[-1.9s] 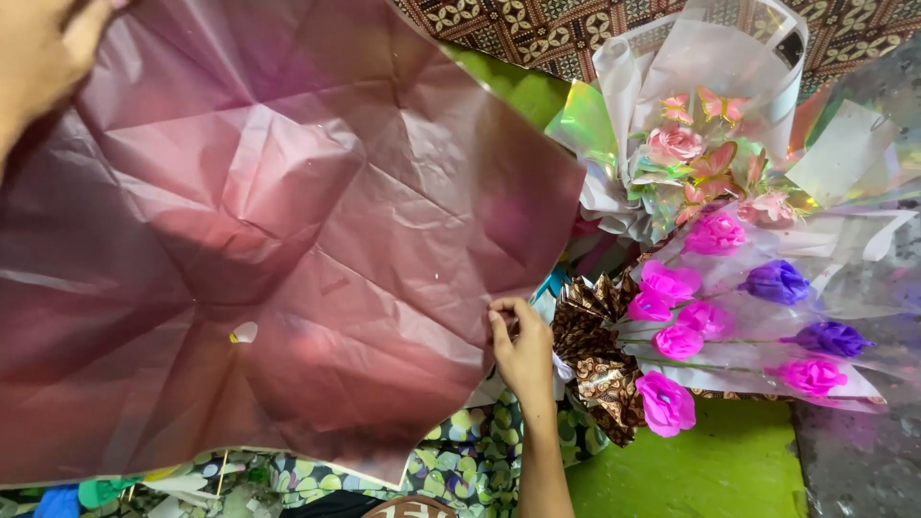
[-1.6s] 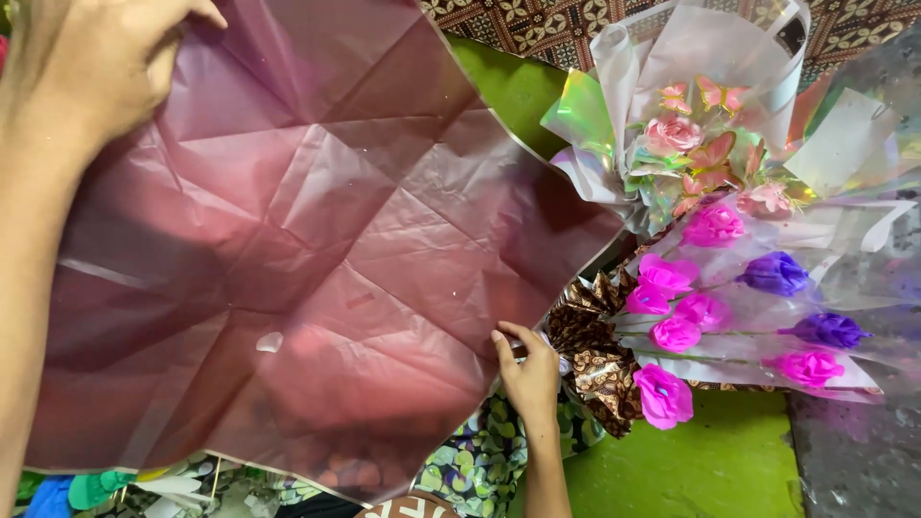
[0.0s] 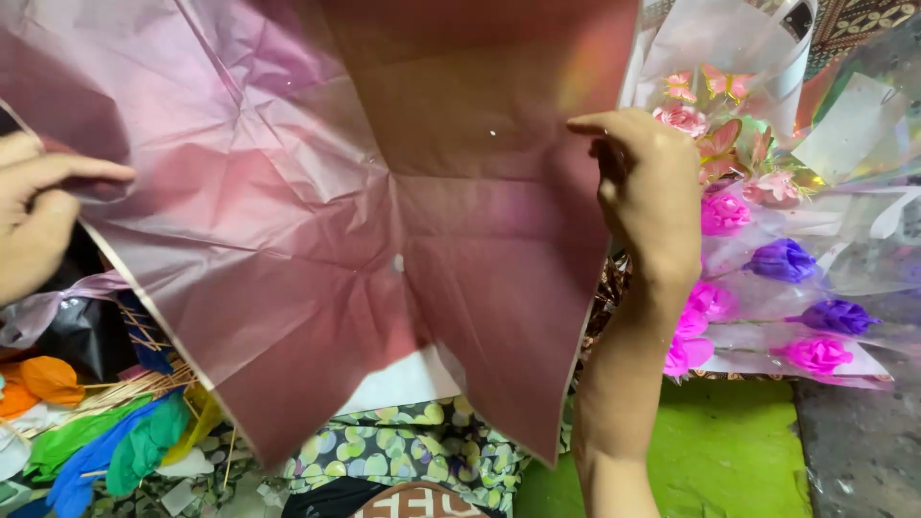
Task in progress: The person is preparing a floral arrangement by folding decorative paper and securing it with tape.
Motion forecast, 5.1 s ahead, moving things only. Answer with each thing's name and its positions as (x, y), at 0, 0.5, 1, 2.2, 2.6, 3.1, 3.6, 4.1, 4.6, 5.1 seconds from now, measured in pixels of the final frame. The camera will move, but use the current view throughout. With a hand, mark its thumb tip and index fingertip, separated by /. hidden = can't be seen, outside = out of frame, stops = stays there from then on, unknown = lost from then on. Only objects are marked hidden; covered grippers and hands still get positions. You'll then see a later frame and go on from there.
maroon wrapping paper sheet: (360, 180) (364, 169) (348, 174) (335, 218) (349, 226) (389, 271) (397, 253) (395, 240) (398, 227) (399, 229)
left hand: (55, 191)/(124, 170) (144, 269)/(179, 184) (314, 316)/(328, 317) (235, 355)/(276, 331) (249, 344)/(280, 329) (290, 384)/(320, 369) (259, 388)/(310, 349) (294, 349)/(283, 361) (297, 325)/(289, 314) (394, 358)/(387, 319)
right hand: (607, 156)/(571, 129) (553, 110)/(554, 106) (505, 201)/(515, 187) (475, 360)/(484, 327) (492, 350)/(484, 332) (528, 387)/(511, 344) (506, 366)/(498, 365) (528, 348)/(513, 348) (519, 341)/(520, 335) (442, 344)/(446, 317)

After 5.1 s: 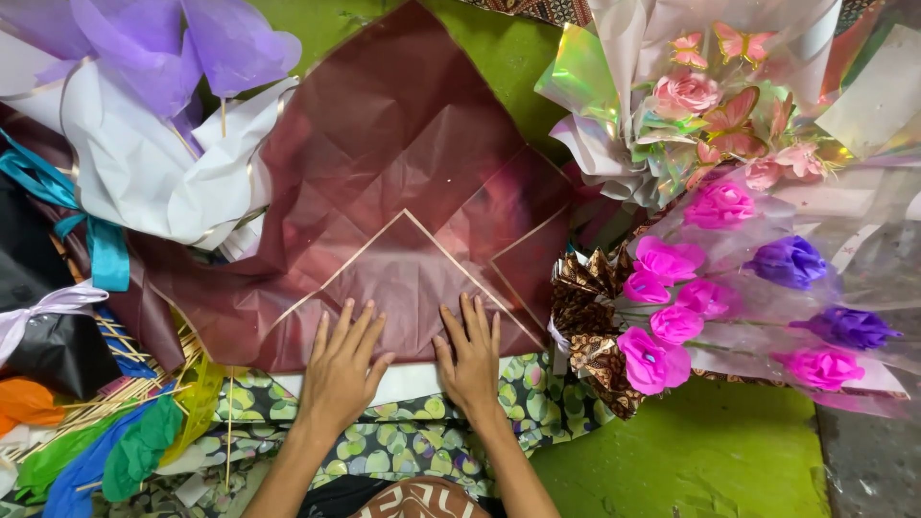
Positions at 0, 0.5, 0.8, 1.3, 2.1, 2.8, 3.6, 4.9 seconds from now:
left hand: (390, 354)/(381, 314) (349, 368)/(359, 313) (301, 352)/(342, 313) (277, 360)/(268, 373) (309, 328)/(302, 303) (313, 348)/(322, 371) (406, 342)/(389, 306) (394, 337)/(383, 302)
right hand: (439, 337)/(443, 308) (416, 369)/(441, 303) (428, 359)/(420, 308) (457, 324)/(453, 351) (422, 348)/(409, 315) (383, 388)/(384, 351) (414, 377)/(417, 364) (444, 352)/(453, 328)

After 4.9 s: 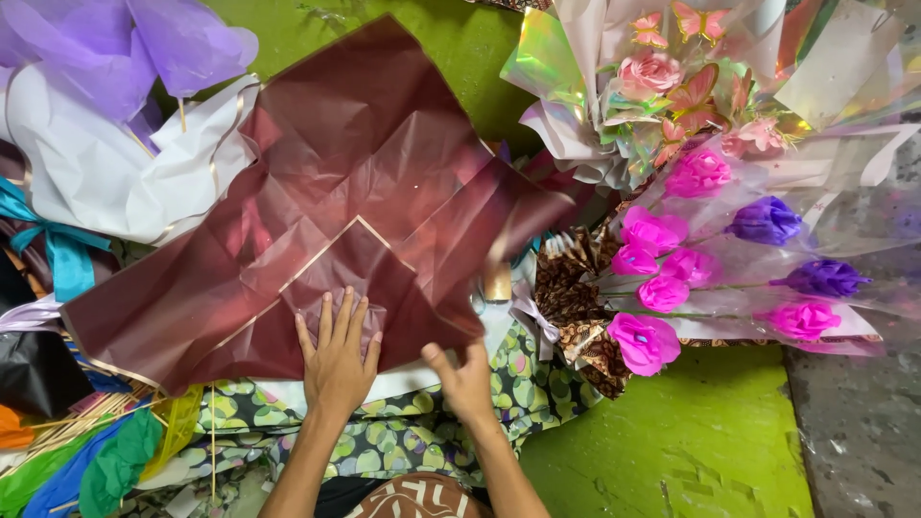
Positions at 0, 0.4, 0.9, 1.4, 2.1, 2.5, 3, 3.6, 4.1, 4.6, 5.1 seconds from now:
maroon wrapping paper sheet: (353, 227) (339, 222) (349, 224) (359, 224) (357, 227) (361, 227) (358, 225) (357, 229) (371, 223) stops
white tape roll: hidden (439, 272) hidden hidden hidden hidden (510, 429) (410, 292) (440, 284) (437, 283) (450, 278)
black-handled scissors: hidden (467, 246) hidden hidden hidden hidden (550, 442) (406, 323) (414, 314) (409, 308) (425, 307)
left hand: (379, 334)/(365, 300) (368, 345)/(365, 299) (381, 333)/(366, 300) (381, 333)/(367, 300) (379, 335)/(364, 296) (378, 333)/(364, 296) (419, 348)/(363, 293) (376, 336)/(361, 298) (308, 329)/(307, 302) (285, 327)/(293, 312) (295, 329)/(296, 315)
right hand: (428, 346)/(436, 322) (415, 316)/(431, 291) (444, 333)/(450, 311) (461, 332)/(460, 310) (473, 360)/(467, 355) (492, 360)/(479, 355) (534, 450)/(534, 450) (422, 313)/(427, 310) (441, 314)/(442, 299) (429, 312)/(435, 298) (450, 294)/(440, 298)

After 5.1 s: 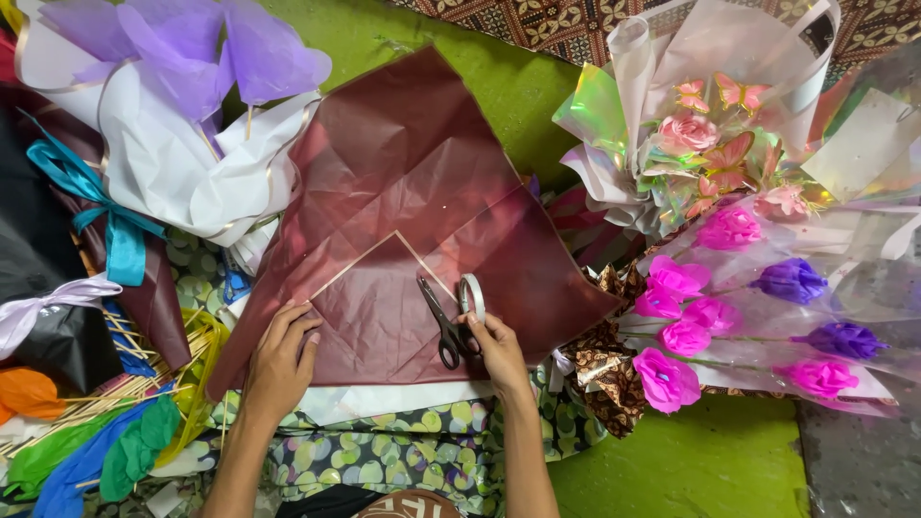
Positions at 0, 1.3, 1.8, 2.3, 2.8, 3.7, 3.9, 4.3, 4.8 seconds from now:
white tape roll: (472, 301) (427, 348) (437, 369) (447, 372) (442, 370) (440, 389) stops
left hand: (318, 334)/(320, 321) (404, 354)/(396, 379) (415, 379)/(413, 394) (423, 394)/(445, 402) (419, 387)/(439, 398) (427, 405)/(475, 391) (423, 399)/(475, 385) (425, 400)/(471, 386) (428, 392)/(437, 409)
right hand: (470, 316)/(460, 319) (450, 346)/(441, 323) (441, 349)/(444, 373) (469, 335)/(470, 370) (466, 337)/(457, 364) (449, 345)/(460, 371) (460, 333)/(461, 363) (460, 332)/(462, 366) (458, 350)/(461, 374)

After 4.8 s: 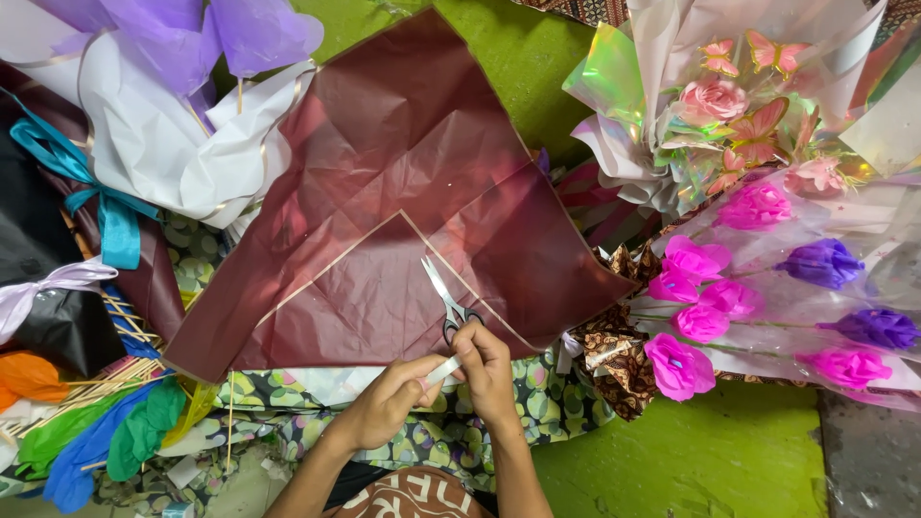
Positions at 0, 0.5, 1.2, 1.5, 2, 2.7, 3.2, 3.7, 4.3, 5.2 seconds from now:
white tape roll: (442, 371) (445, 379) (446, 376) (442, 391) (433, 392) (428, 395) (427, 391) (426, 394) (418, 392) (422, 376)
left hand: (429, 379)/(438, 396) (430, 395)/(460, 394) (434, 387)/(476, 372) (432, 393)/(427, 414) (418, 383)/(430, 401) (414, 379)/(419, 395) (415, 376)/(421, 394) (414, 377)/(420, 393) (404, 362)/(414, 379) (413, 341)/(423, 338)
right hand: (459, 336)/(462, 359) (453, 334)/(471, 369) (468, 333)/(466, 368) (451, 373)/(457, 386) (449, 393)/(456, 403) (439, 404)/(445, 424) (440, 394)/(447, 422) (442, 402)/(445, 425) (436, 412)/(420, 415) (421, 401)/(403, 388)

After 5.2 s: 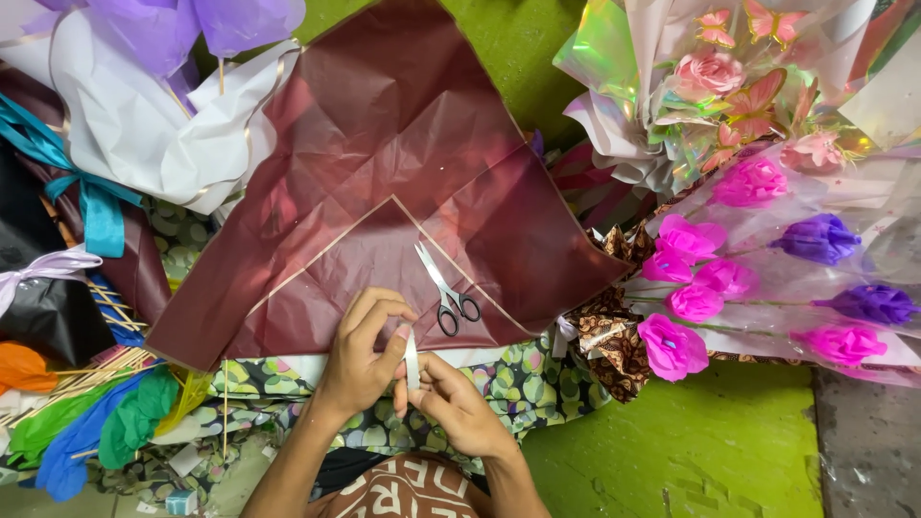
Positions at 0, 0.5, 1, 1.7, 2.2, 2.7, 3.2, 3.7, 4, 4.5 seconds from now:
white tape roll: (412, 363) (438, 330) (439, 334) (430, 331) (412, 358) (413, 357) (411, 341) (402, 356) (405, 350) hidden
left hand: (402, 327)/(412, 325) (418, 349)/(423, 336) (408, 341)/(411, 348) (403, 357)/(400, 354) (397, 347)/(393, 350) (399, 329)/(399, 340) (404, 345)/(412, 329) (402, 342)/(405, 338) (406, 334)/(410, 329) (393, 336)/(410, 328)
right hand: (411, 388)/(393, 376) (420, 360)/(408, 336) (417, 366)/(407, 357) (412, 360)/(428, 327) (405, 370)/(405, 344) (408, 361)/(406, 347) (400, 351)/(408, 324) (400, 355)/(412, 346) (399, 350)/(415, 340) (407, 342)/(416, 331)

